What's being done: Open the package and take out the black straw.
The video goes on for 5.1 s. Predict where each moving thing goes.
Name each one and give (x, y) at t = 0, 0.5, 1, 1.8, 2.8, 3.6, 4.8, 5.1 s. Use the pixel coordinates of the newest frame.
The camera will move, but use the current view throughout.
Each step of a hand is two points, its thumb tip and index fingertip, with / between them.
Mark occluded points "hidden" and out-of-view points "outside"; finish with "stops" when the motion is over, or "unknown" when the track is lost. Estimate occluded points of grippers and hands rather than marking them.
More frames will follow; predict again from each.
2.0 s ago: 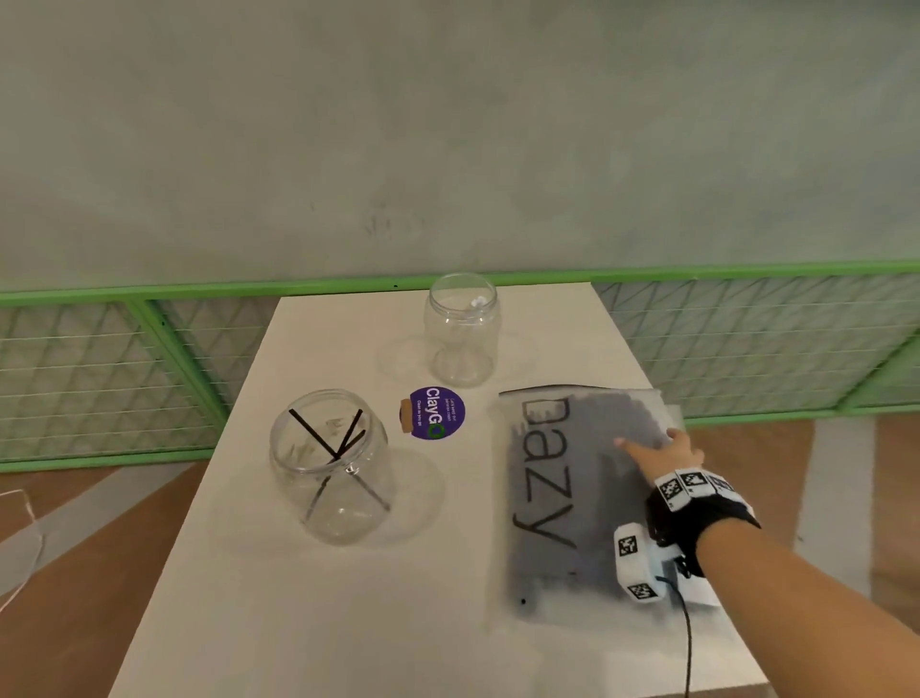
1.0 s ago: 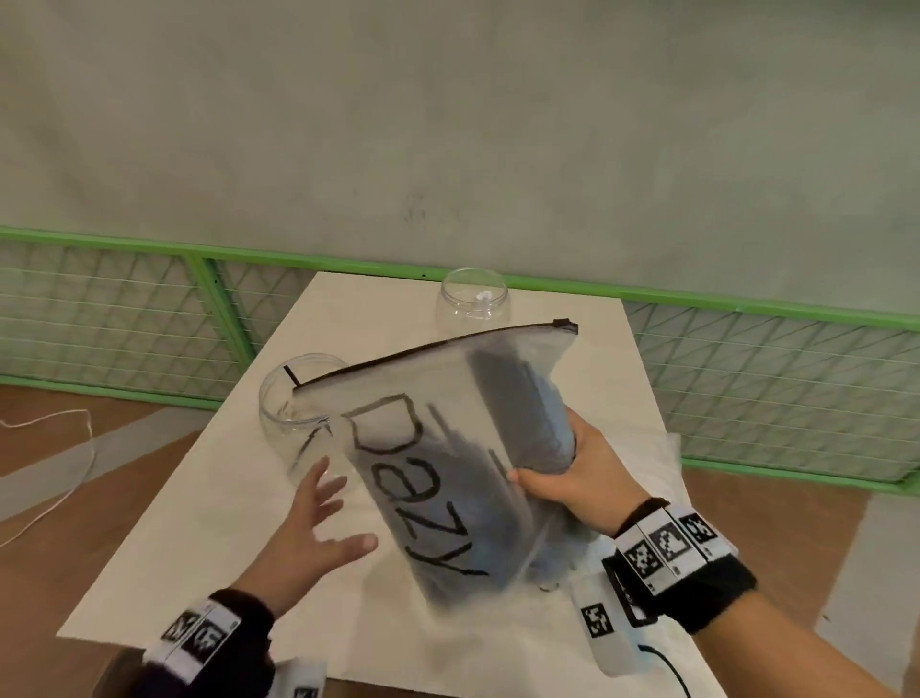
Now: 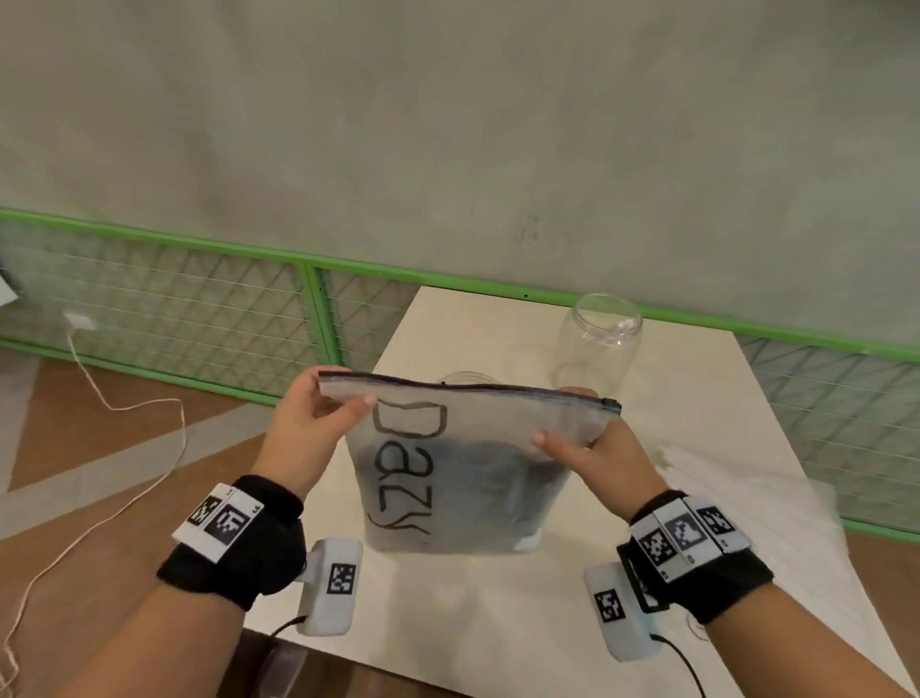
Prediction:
frosted Dazy zip bag of black straws: (460, 463) (464, 458) (487, 464) (486, 459) (494, 450) (493, 480) (506, 506) (506, 506)
left hand: (370, 398)/(357, 381) (489, 332)/(497, 304) (581, 355)/(601, 335) (364, 344)/(383, 341) (450, 366)/(463, 365) (460, 488)/(460, 447) (511, 533)/(482, 490) (510, 558)/(515, 505)
right hand: (536, 433)/(541, 414) (593, 372)/(597, 369) (603, 370)/(598, 377) (653, 369)/(646, 373) (636, 361)/(638, 350) (587, 488)/(610, 468) (557, 494)/(586, 524) (537, 522)/(545, 495)

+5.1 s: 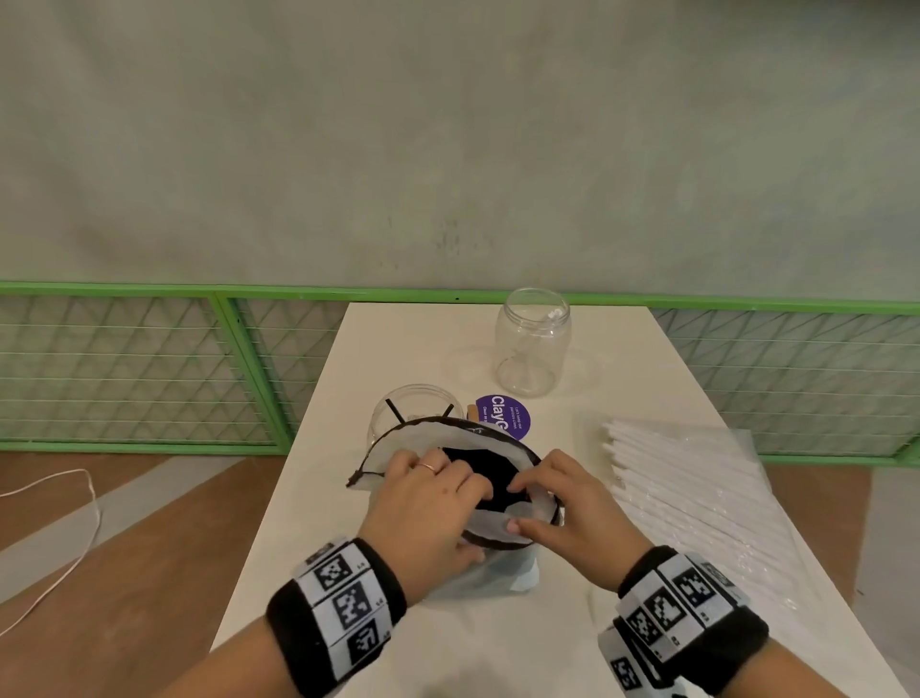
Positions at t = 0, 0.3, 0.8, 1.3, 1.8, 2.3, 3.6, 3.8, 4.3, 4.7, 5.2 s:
frosted Dazy zip bag of black straws: (471, 515) (472, 509) (466, 518) (480, 520) (484, 526) (481, 526) (464, 533) (467, 536) (465, 537) (456, 533) (451, 533)
left hand: (484, 567)/(480, 512) (463, 533)/(466, 536) (452, 571)/(462, 562) (486, 546)/(487, 446) (511, 546)/(494, 442) (504, 535)/(491, 442) (472, 516)/(454, 478) (477, 514)/(452, 486) (478, 483)/(471, 464) (431, 452)/(439, 469) (421, 449)/(431, 463)
right hand: (504, 525)/(508, 495) (512, 539)/(507, 502) (519, 530)/(529, 536) (518, 531)/(517, 482) (526, 528)/(517, 468) (503, 539)/(512, 452) (520, 525)/(505, 512) (529, 522)/(513, 461) (511, 517)/(504, 478) (500, 539)/(492, 474) (448, 553)/(449, 464)

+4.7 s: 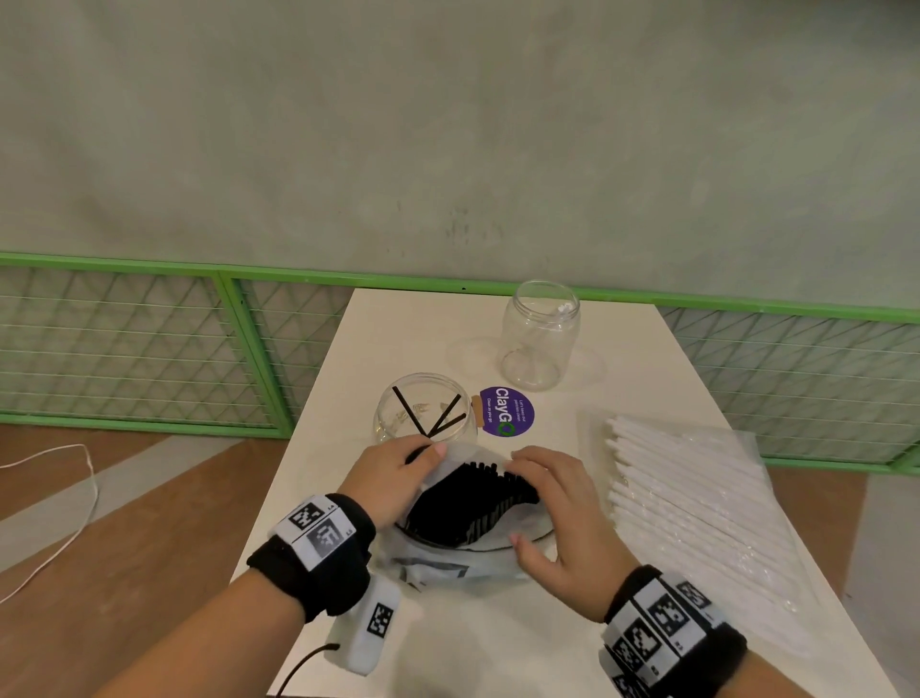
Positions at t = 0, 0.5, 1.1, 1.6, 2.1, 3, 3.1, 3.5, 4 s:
frosted Dazy zip bag of black straws: (463, 524) (457, 523) (456, 523) (445, 531) (447, 534) (453, 529) (453, 528) (453, 530) (449, 535)
left hand: (440, 441)/(446, 459) (429, 438)/(438, 453) (415, 440)/(416, 459) (394, 449)/(392, 460) (404, 520)/(410, 458) (411, 536)/(406, 508) (395, 522)/(401, 519) (406, 538)/(421, 536) (426, 535)/(390, 494)
right hand: (508, 532)/(501, 466) (454, 543)/(458, 454) (462, 533)/(468, 459) (457, 533)/(452, 468) (457, 527)/(455, 467) (460, 517)/(459, 466) (459, 514)/(459, 464) (458, 516)/(454, 461) (451, 516)/(457, 463)

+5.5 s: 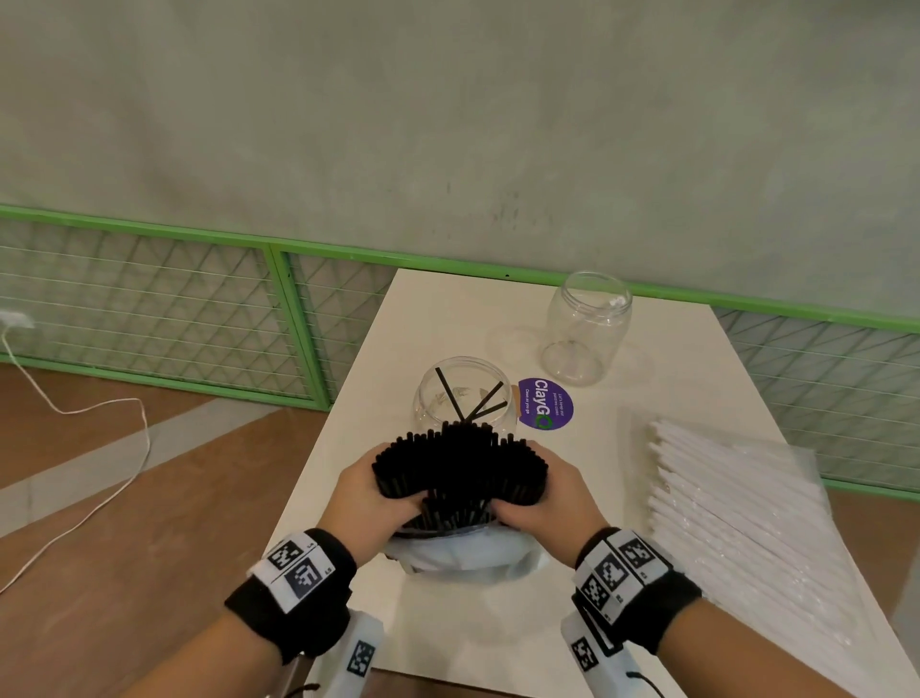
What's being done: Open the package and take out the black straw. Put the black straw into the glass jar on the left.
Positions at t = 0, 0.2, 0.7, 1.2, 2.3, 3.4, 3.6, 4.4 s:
frosted Dazy zip bag of black straws: (463, 515) (436, 515) (434, 517) (449, 524) (462, 518) (467, 511) (469, 510) (474, 502)
bunch of black straws: hidden hidden hidden hidden (522, 476) (539, 319) (502, 361) (469, 387)
left hand: (437, 500)/(421, 462) (401, 485)/(395, 460) (400, 474)/(390, 445) (471, 549)/(465, 445) (481, 479)/(475, 466) (484, 482)/(480, 468) stops
right hand: (489, 503)/(497, 467) (468, 504)/(472, 467) (472, 491)/(478, 468) (470, 494)/(477, 470) (489, 483)/(501, 478) (534, 264)/(535, 265) (490, 317)/(494, 319) (468, 354)/(478, 344)

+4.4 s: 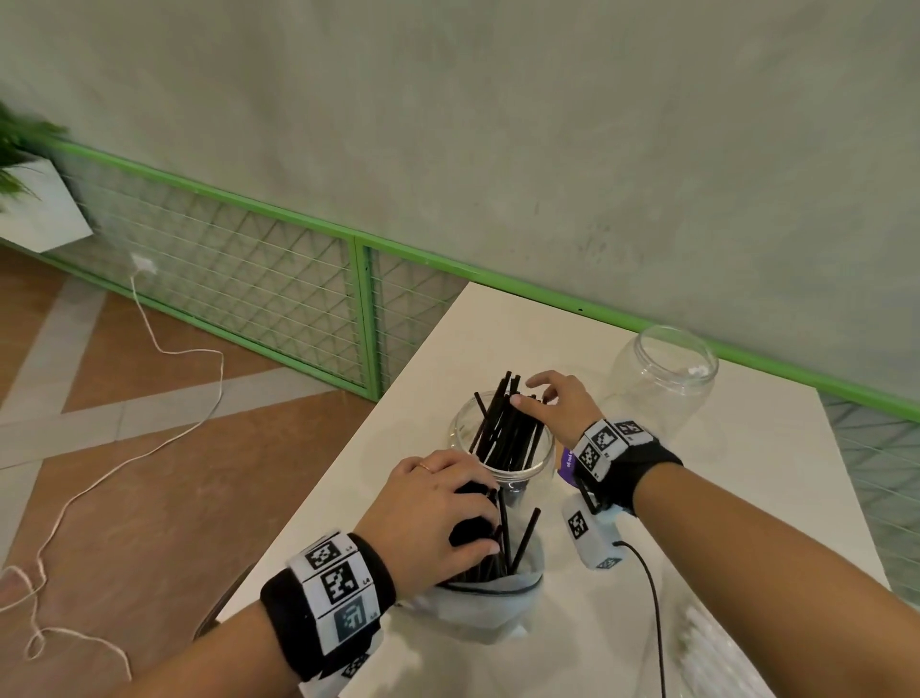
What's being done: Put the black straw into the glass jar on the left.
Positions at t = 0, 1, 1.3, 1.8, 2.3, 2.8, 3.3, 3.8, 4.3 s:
frosted Dazy zip bag of black straws: (477, 568) (457, 581) (451, 589) (459, 586) (456, 579) (465, 576) (465, 569) (467, 569) (455, 573)
bunch of black straws: hidden hidden (500, 544) (535, 539) (562, 509) (588, 374) (534, 429) (527, 433) hidden
left hand: (499, 549)/(494, 525) (492, 550)/(496, 524) (486, 558)/(502, 488) (491, 546)/(497, 514) (486, 540)/(490, 511) (486, 534)/(490, 507) (487, 531)/(492, 502) (490, 530)/(494, 501) (502, 537)/(503, 486)
right hand: (512, 395)/(526, 385) (471, 573)/(511, 477) (458, 564)/(467, 534) (502, 530)/(509, 528) (557, 461)/(550, 461) (592, 318)/(598, 318) (516, 412)/(543, 401) (570, 458)/(561, 415) (466, 596)/(484, 526)

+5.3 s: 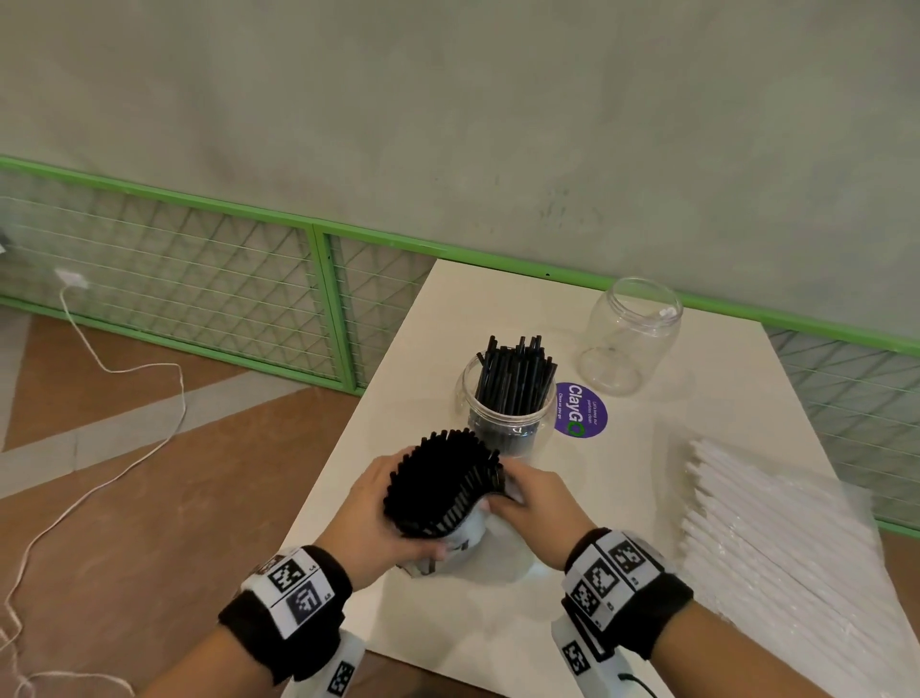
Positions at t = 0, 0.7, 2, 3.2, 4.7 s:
bunch of black straws: hidden hidden (514, 458) (559, 321) (494, 377)
left hand: (458, 553)/(434, 455) (452, 556)/(428, 458) (432, 535)/(408, 481) (428, 535)/(411, 486) (431, 529)/(413, 478)
right hand: (483, 495)/(472, 460) (442, 507)/(451, 444) (485, 433)/(495, 449) (582, 257)/(585, 264) (491, 359)/(505, 325)

